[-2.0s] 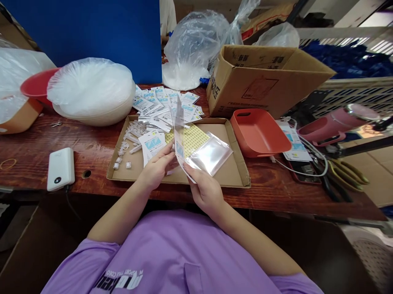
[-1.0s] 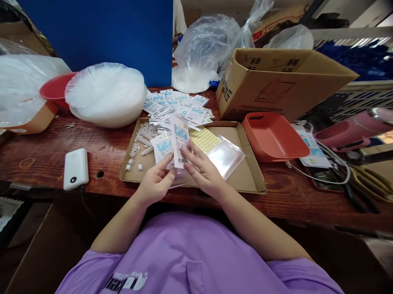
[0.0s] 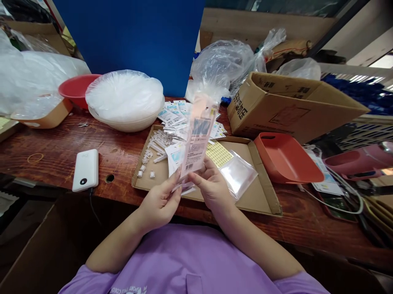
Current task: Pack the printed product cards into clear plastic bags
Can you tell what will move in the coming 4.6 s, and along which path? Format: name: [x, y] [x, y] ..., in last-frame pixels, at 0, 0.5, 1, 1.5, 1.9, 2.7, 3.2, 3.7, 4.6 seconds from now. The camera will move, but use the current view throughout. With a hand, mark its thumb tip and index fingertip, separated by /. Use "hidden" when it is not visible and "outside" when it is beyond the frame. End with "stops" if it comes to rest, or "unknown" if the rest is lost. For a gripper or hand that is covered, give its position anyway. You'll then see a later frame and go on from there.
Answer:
printed product card: [198, 140] [183, 123] hidden hidden hidden hidden hidden hidden hidden
clear plastic bag: [198, 140] [183, 128] hidden hidden hidden hidden hidden hidden hidden
printed product card: [176, 158] [176, 158] [182, 161] [203, 159] [196, 200] [207, 198] [203, 190] [197, 175] [199, 173]
clear plastic bag: hidden hidden [145, 161] [146, 153] [158, 156] [162, 149] [171, 156] [179, 153] [198, 168]
left hand: [181, 191]/[184, 167] [182, 175]/[174, 154] [150, 168]/[145, 157] [150, 162]/[153, 154] [160, 163]/[168, 151] [164, 162]/[172, 150] [165, 163]/[175, 153] [191, 184]/[195, 165] [198, 197]/[206, 187]
right hand: [188, 174]/[191, 151] [186, 142]/[191, 125] [186, 159]/[195, 147] [211, 169]/[212, 167] [213, 202]/[206, 193] [223, 195]/[216, 182] [220, 191]/[215, 179] [213, 181]/[217, 169] [201, 208]/[224, 175]

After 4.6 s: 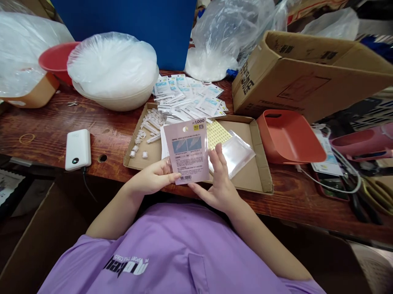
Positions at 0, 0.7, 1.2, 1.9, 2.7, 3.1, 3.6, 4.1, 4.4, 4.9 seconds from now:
printed product card: [187, 151] [196, 155] [202, 140] [187, 105] hidden hidden hidden hidden hidden hidden
clear plastic bag: [186, 145] [196, 150] [202, 143] [187, 108] hidden hidden hidden hidden hidden hidden
printed product card: [174, 145] [174, 145] [174, 145] [174, 145] [174, 145] [178, 145] [208, 145] [290, 181] [317, 186] [320, 187]
left hand: [184, 174]/[193, 165] [182, 191]/[196, 162] [194, 184]/[202, 164] [164, 158]/[163, 143] [166, 158]/[165, 146] [167, 158]/[165, 145] [172, 156]/[171, 144] [235, 164]/[214, 148] [236, 158]/[214, 144] [229, 140]/[225, 142]
right hand: [189, 185]/[212, 152] [190, 187]/[213, 152] [198, 170]/[219, 144] [182, 109]/[185, 103] [185, 167]/[177, 153] [180, 149]/[186, 139] [214, 143]/[217, 134] [282, 187]/[280, 171] [290, 192]/[289, 184] [288, 192]/[283, 183]

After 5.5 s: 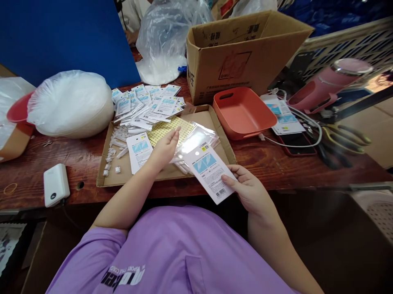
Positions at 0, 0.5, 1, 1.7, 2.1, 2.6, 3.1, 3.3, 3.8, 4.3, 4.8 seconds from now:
printed product card: [212, 172] [192, 180] [181, 171] [158, 164] [147, 145] [140, 133] hidden hidden hidden hidden hidden
clear plastic bag: [192, 145] [153, 129] [154, 133] [154, 139] [154, 147] [147, 137] hidden hidden hidden hidden hidden
printed product card: [140, 151] [140, 151] [140, 151] [140, 151] [140, 151] [140, 151] [143, 154] [144, 154] [177, 146] [233, 163] [221, 165]
left hand: [180, 134]/[180, 128] [152, 135]/[161, 125] [151, 143]/[156, 134] [145, 157]/[152, 147] [145, 174]/[152, 156] [138, 169]/[140, 150] [142, 168]/[137, 155] [143, 169]/[137, 155] [136, 150]/[135, 142] [205, 154]/[184, 144] [184, 132]/[179, 136]
right hand: [222, 174]/[222, 168] [203, 177]/[201, 169] [192, 169]/[195, 161] [170, 193]/[170, 156] [160, 178]/[170, 148] [144, 150]/[149, 130] [145, 164]/[153, 149] [148, 159]/[154, 153] [180, 147]/[188, 140] [235, 172]/[243, 158] [230, 174]/[228, 166]

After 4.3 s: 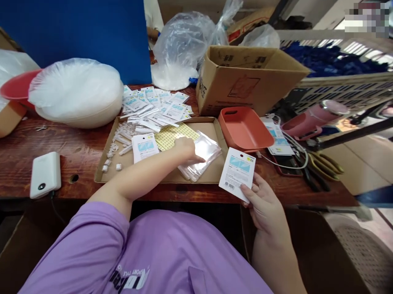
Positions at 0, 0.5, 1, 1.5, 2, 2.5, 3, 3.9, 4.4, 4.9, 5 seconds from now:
printed product card: [238, 174] [225, 174] [195, 200] [196, 201] [185, 183] [174, 169] [162, 163] [149, 120] hidden hidden hidden
clear plastic bag: [203, 154] [198, 152] [187, 145] [162, 145] [156, 146] [158, 150] [154, 145] [149, 126] hidden hidden hidden
printed product card: [146, 148] [146, 148] [146, 148] [146, 148] [146, 148] [146, 148] [146, 148] [146, 148] [144, 153] [166, 145] [185, 148]
left hand: [209, 162]/[188, 149] [193, 138]/[186, 141] [180, 147]/[183, 140] [161, 143]/[169, 139] [161, 151]/[166, 146] [160, 156]/[165, 147] [154, 162]/[161, 155] [143, 158]/[140, 140] [146, 166]/[138, 152] [147, 165]/[139, 151] [154, 159]/[151, 151]
right hand: [239, 183]/[245, 170] [234, 184]/[231, 176] [210, 194]/[202, 190] [207, 188]/[200, 182] [197, 176]/[195, 170] [187, 168]/[187, 161] [171, 193]/[175, 157] [153, 136]/[161, 118] [150, 161]/[157, 151] [175, 146]/[181, 145] [194, 147]/[199, 145]

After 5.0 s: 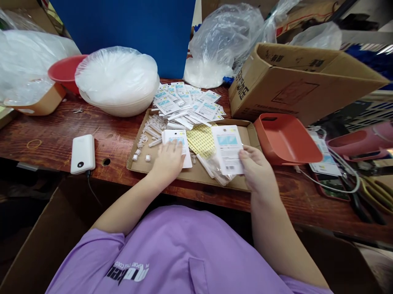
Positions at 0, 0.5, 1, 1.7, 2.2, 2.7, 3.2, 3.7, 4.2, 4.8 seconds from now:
printed product card: [228, 149] [263, 194] [260, 189] [233, 202] [229, 190] [226, 187] [212, 166] [200, 176] [178, 150] [180, 120]
clear plastic bag: [234, 156] [234, 156] [230, 153] [229, 134] [209, 144] [199, 144] [192, 139] [186, 148] [176, 148] [180, 125]
left hand: [186, 156]/[182, 146] [236, 161]/[217, 145] [224, 145]/[220, 140] [224, 134]/[227, 137] [218, 148]/[219, 144] [195, 140]/[212, 139] [193, 145]/[205, 140] [184, 151]/[200, 153] [181, 161]/[188, 148] [184, 161]/[185, 142]
right hand: [235, 149]/[237, 148] [277, 197]/[272, 187] [273, 193]/[267, 182] [256, 201]/[250, 199] [248, 191]/[241, 186] [243, 186]/[236, 176] [225, 169]/[224, 162] [210, 216]/[216, 160] [188, 177]/[195, 147] [182, 136]/[185, 120]

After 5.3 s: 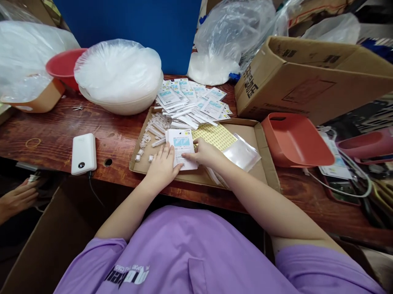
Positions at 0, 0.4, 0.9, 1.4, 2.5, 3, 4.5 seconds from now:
printed product card: [182, 149] [188, 148] [196, 144] [272, 178] [272, 195] [235, 208] [215, 186]
clear plastic bag: [242, 154] [242, 154] [242, 154] [242, 154] [262, 152] [239, 139] [225, 139]
left hand: [182, 164]/[173, 147] [184, 164]/[173, 146] [181, 163]/[175, 147] [243, 166]/[222, 153] [246, 143]/[241, 147] [226, 142]/[229, 137] [211, 160]/[220, 155]
right hand: [183, 154]/[192, 145] [193, 148]/[194, 146] [207, 141]/[208, 143] [280, 184]/[278, 175] [294, 203]/[287, 191] [262, 203]/[248, 189] [225, 220]/[245, 166]

